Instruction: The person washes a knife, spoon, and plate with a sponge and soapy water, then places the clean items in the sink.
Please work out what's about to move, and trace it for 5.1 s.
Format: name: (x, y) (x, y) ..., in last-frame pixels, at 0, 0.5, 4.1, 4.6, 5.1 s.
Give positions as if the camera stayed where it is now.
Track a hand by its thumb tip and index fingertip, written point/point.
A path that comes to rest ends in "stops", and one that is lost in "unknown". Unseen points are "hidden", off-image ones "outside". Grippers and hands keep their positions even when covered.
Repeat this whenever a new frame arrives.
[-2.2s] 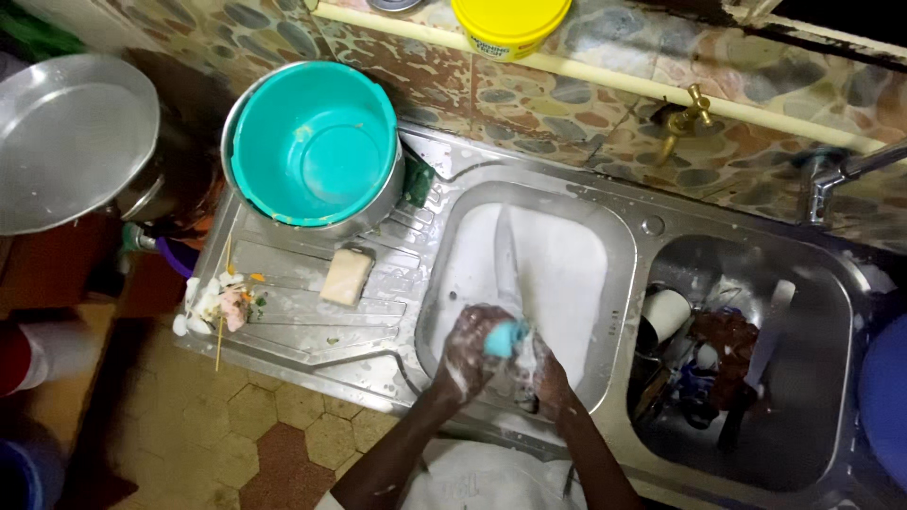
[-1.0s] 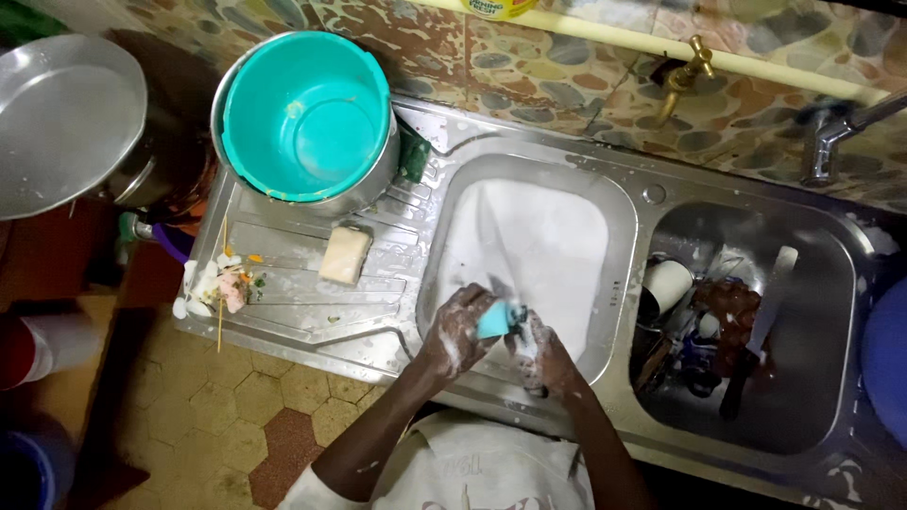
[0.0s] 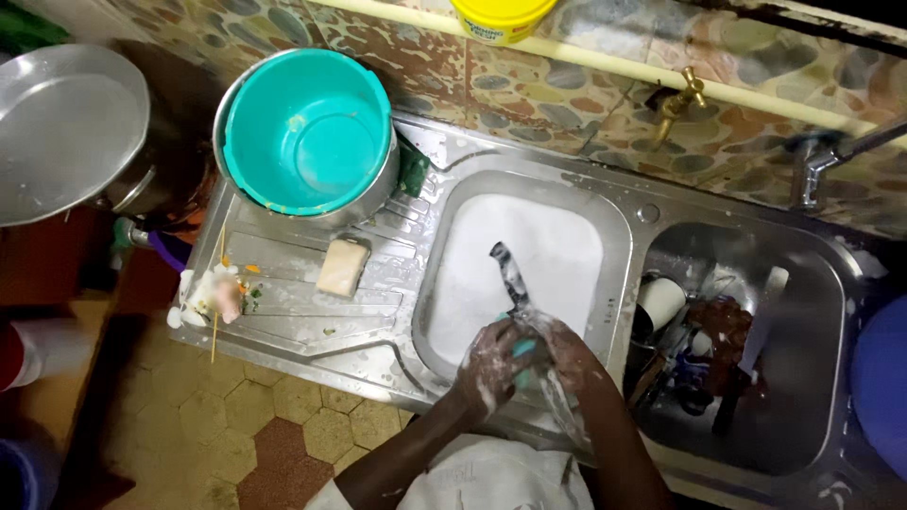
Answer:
large knife with black handle: (539, 340) (523, 326) (487, 312) (486, 299) (488, 291)
light blue sponge: (523, 354) (503, 309) (378, 278) stops
left hand: (532, 371)/(543, 354) (490, 289)/(488, 263) (494, 264)/(489, 261) (501, 286)/(501, 266) (504, 272)/(499, 274)
right hand: (530, 315)/(512, 318) (511, 347)/(512, 330) (532, 310)/(526, 306) (514, 293)/(515, 283) (538, 272)/(526, 271)

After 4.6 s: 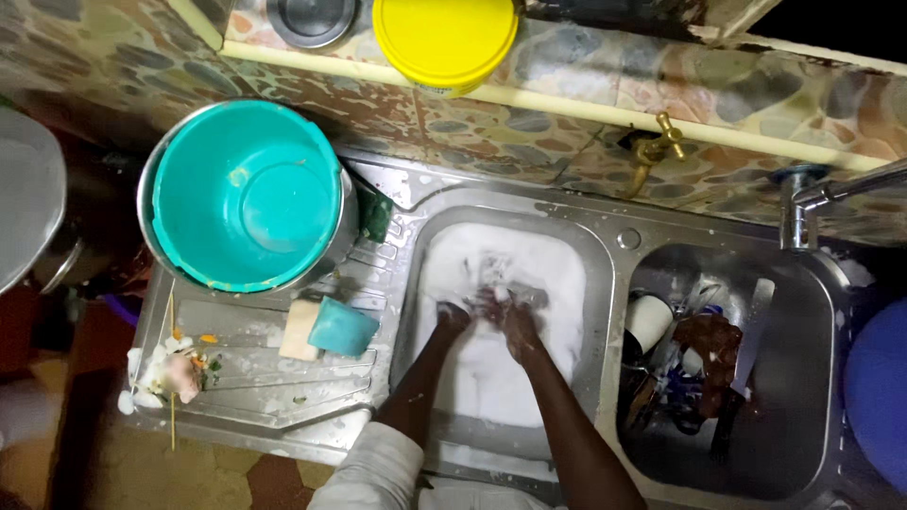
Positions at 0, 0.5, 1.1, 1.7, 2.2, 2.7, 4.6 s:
large knife with black handle: (465, 315) (468, 305) (481, 280) (468, 339) (542, 356) (668, 341) hidden
left hand: (480, 300)/(478, 278) (482, 283)/(477, 285) (453, 258)/(453, 251) (424, 353)/(427, 340) (497, 377)/(503, 347) (449, 379)/(449, 348) (374, 369)/(372, 352)
right hand: (494, 305)/(494, 293) (517, 281)/(504, 280) (488, 329)/(451, 327) (523, 318)/(497, 291) (527, 342)/(497, 326) (630, 352)/(643, 359) (518, 314)/(529, 310)

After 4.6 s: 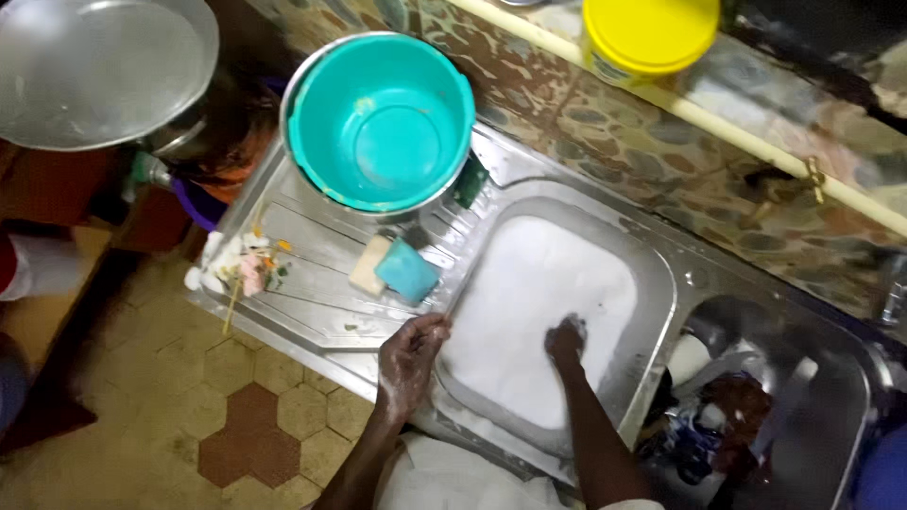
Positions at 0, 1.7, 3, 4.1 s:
light blue sponge: (407, 271) (430, 263) (524, 301) (492, 319)
metal spoon: hidden (554, 340) (528, 346) (554, 347)
left hand: (439, 330)/(438, 315) (423, 275)/(407, 260) (528, 316)/(524, 291) (503, 337)/(489, 301)
right hand: (552, 331)/(561, 331) (557, 320)/(532, 318) (530, 351)/(529, 368) (548, 351)/(541, 348)

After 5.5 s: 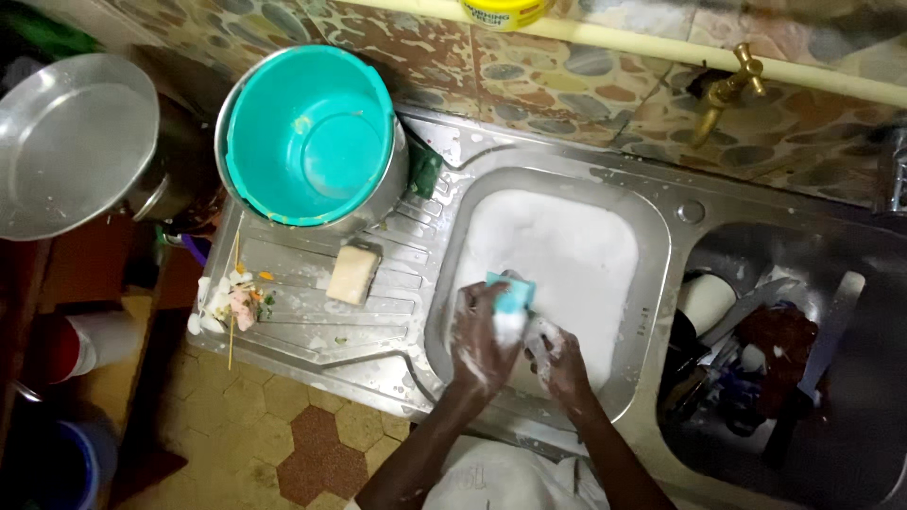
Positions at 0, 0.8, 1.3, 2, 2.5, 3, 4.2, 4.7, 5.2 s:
light blue sponge: (510, 295) (502, 287) (516, 317) (508, 318) (489, 300) (519, 322) (502, 332) (497, 294) (500, 284)
metal spoon: (529, 326) (514, 323) (533, 330) (520, 316) (537, 319) (519, 288) (544, 268) (513, 323) (509, 310)
left hand: (527, 312)/(506, 284) (493, 266)/(502, 281) (544, 317)/(527, 306) (495, 274)/(507, 288) (512, 295)/(509, 290) (521, 308)/(515, 303) (504, 321)/(496, 317) (526, 286)/(509, 294) (481, 276)/(496, 266)
right hand: (528, 337)/(522, 343) (523, 343)/(517, 331) (528, 340)/(528, 355) (532, 334)/(523, 337) (529, 318)/(516, 306) (524, 275)/(510, 271) (556, 265)/(530, 259) (503, 353)/(501, 330) (517, 358)/(513, 340)

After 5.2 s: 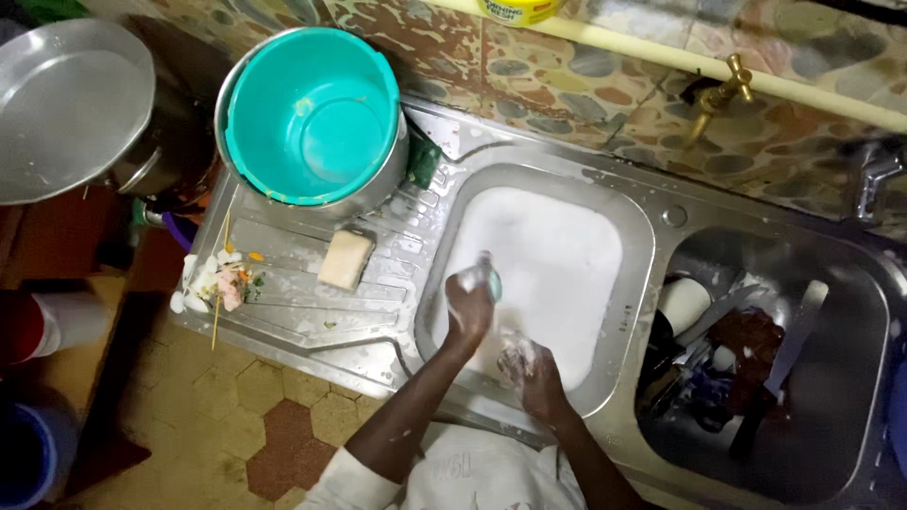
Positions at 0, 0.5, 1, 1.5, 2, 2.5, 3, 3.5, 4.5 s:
light blue sponge: (489, 282) (470, 300) (504, 290) (497, 303) (506, 323) (449, 324) (454, 327) (440, 333) (445, 330)
metal spoon: (497, 307) (535, 325) (521, 333) (513, 325) (535, 308) (673, 331) hidden hidden (689, 321)
left hand: (471, 273)/(486, 264) (480, 334)/(482, 302) (519, 309)/(502, 275) (504, 314)/(495, 284) (513, 333)/(499, 315) (462, 328)/(456, 312) (466, 332)/(460, 314) (453, 334)/(444, 317) (458, 332)/(451, 315)
right hand: (503, 355)/(500, 337) (532, 320)/(520, 322) (523, 321)/(516, 316) (511, 334)/(506, 323) (532, 334)/(525, 310) (679, 318)/(667, 301) (653, 339)/(657, 355) (532, 260)/(572, 257) (562, 295)/(579, 306)

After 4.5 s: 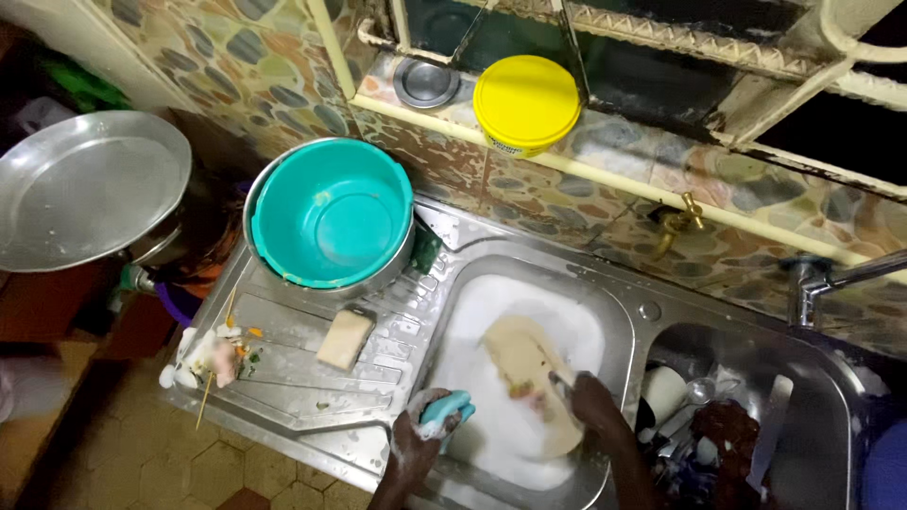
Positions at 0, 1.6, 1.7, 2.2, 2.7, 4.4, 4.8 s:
light blue sponge: (445, 412) (458, 350) (460, 365) (452, 359) (453, 344) (507, 388) (537, 356)
cream plate with flower print: (531, 387) (529, 397) (526, 393) (516, 364) (522, 379) (533, 356) (491, 386)
left hand: (458, 416)/(450, 397) (477, 359)/(469, 335) (468, 378)/(475, 361) (464, 382)/(451, 363) (464, 347)/(457, 331) (485, 391)/(508, 373) (518, 366)/(520, 329)
right hand: (555, 379)/(572, 390) (554, 399)/(559, 403) (546, 387)/(554, 391) (540, 358)/(559, 377) (548, 403)/(557, 391) (586, 393)/(572, 404) (554, 406)/(556, 425)

